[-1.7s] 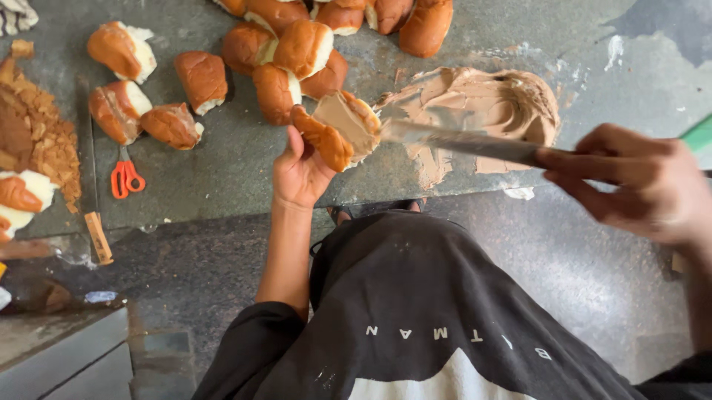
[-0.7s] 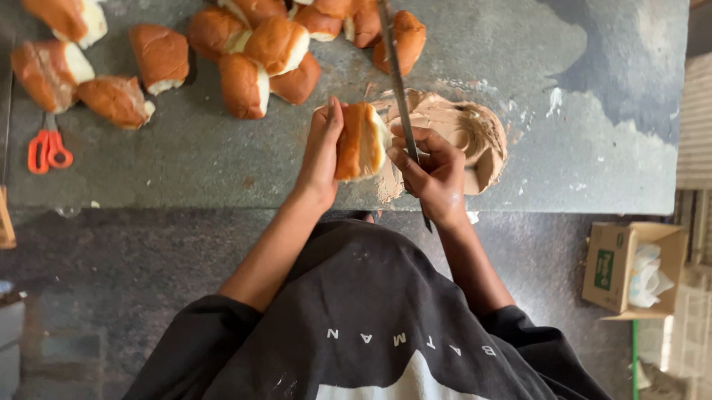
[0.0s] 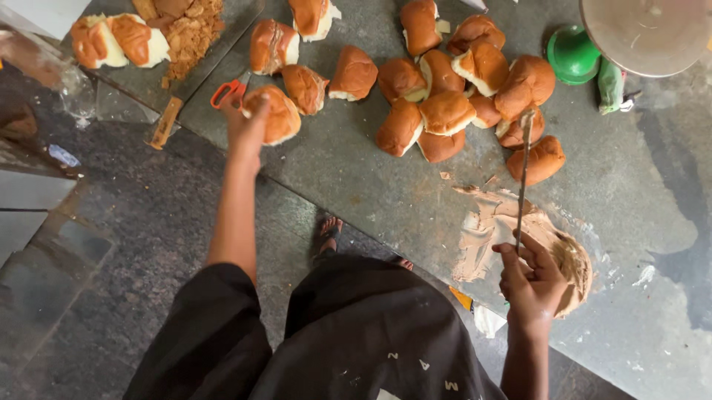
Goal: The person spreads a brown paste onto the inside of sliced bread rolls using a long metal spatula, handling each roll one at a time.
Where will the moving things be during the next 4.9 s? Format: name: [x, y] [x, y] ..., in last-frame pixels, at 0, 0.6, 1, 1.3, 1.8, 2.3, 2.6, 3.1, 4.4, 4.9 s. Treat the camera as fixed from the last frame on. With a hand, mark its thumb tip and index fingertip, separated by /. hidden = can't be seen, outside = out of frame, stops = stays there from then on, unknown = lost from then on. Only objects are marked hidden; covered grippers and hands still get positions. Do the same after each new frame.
long metal spatula with green-handled knife: [522, 200] [548, 222] [555, 212] [531, 172] [576, 200] [576, 241] [570, 305] [511, 292] [512, 232] [492, 235]
sliced bread roll: [273, 114] [297, 87] stops
sliced bread roll: [353, 73] [353, 73] [423, 109] [477, 217] [501, 240] [494, 228] [473, 204] [490, 209] [472, 176] [410, 118]
left hand: [268, 98]/[238, 90] [385, 51]/[360, 12] [426, 107]/[419, 76] [472, 220]/[484, 180] [498, 227]/[507, 200] [497, 210]/[501, 198] [473, 184]/[474, 184] [485, 187]/[490, 192] [451, 152]/[476, 158] [381, 103]/[409, 103]
right hand: [507, 247]/[518, 231] [521, 271]/[535, 258] [520, 258]/[530, 245] [501, 235]/[524, 213] [530, 251]/[550, 237] [555, 283]/[564, 269] [545, 340]/[561, 332] [497, 322]/[501, 312] [503, 286]/[518, 264] [502, 297]/[506, 276]

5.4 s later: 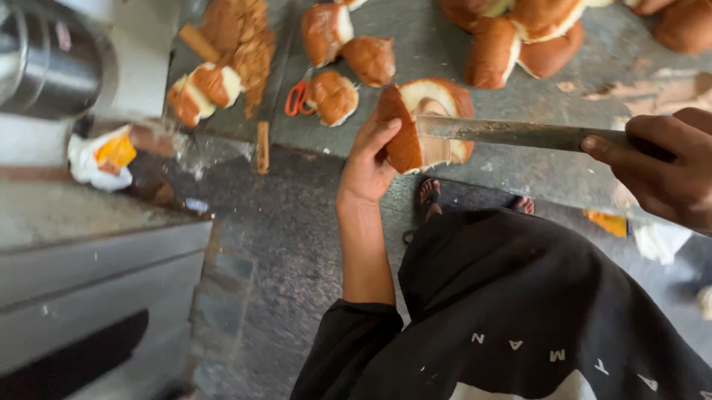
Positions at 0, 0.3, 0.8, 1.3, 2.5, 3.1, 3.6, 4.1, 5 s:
long metal spatula with green-handled knife: [528, 134] [517, 138] [488, 128] [476, 117] [591, 107] [563, 196] [597, 185] [633, 173] outside
sliced bread roll: [425, 124] [413, 138] [392, 151] [391, 163] [473, 122] [479, 97] [536, 123] [539, 115] [571, 124]
left hand: [388, 120]/[396, 87] [382, 140]/[386, 109] [368, 155]/[369, 131] [368, 172]/[367, 137] [449, 115]/[464, 90] [460, 86]/[471, 69] [516, 112]/[530, 86] [528, 95]/[536, 81] [562, 101]/[568, 90]
right hand: [608, 158]/[586, 137] [593, 145]/[561, 128] [567, 128]/[529, 122] [549, 120]/[525, 113] [659, 135]/[636, 125] [622, 217]/[607, 202] [613, 157]/[646, 114] [659, 220]/[663, 197] outside

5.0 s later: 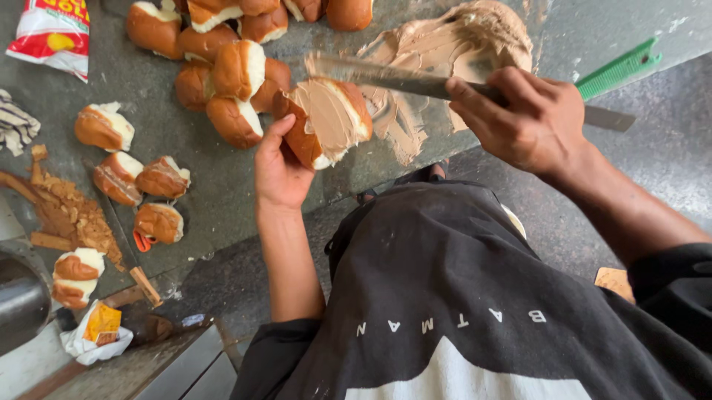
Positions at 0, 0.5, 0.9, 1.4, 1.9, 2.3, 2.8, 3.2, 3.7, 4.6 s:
long metal spatula with green-handled knife: [428, 84] [442, 61] [362, 78] [363, 90] [389, 48] [505, 93] [459, 67] [401, 131] [356, 115] [401, 133]
sliced bread roll: [324, 120] [393, 118] [361, 123] [225, 203] [204, 212] stops
sliced bread roll: [234, 120] [234, 120] [234, 120] [234, 120] [235, 131] [249, 128] [228, 100] [256, 129] [309, 139] [295, 145]
left hand: [287, 121]/[297, 99] [352, 99]/[371, 85] [329, 104]/[340, 98] [220, 194]/[192, 193] [259, 129]/[220, 123] [248, 131]/[252, 129] [226, 113]/[228, 84] [267, 133]/[252, 97] [306, 135]/[315, 110] [291, 154]/[295, 101]
right hand: [456, 112]/[444, 97] [444, 114]/[455, 74] [415, 145]/[414, 109] [387, 136]/[390, 97] [431, 117]/[425, 80] [515, 143]/[518, 121] [468, 110]/[470, 90] [423, 149]/[418, 131] [392, 150]/[384, 121] [458, 138]/[427, 142]

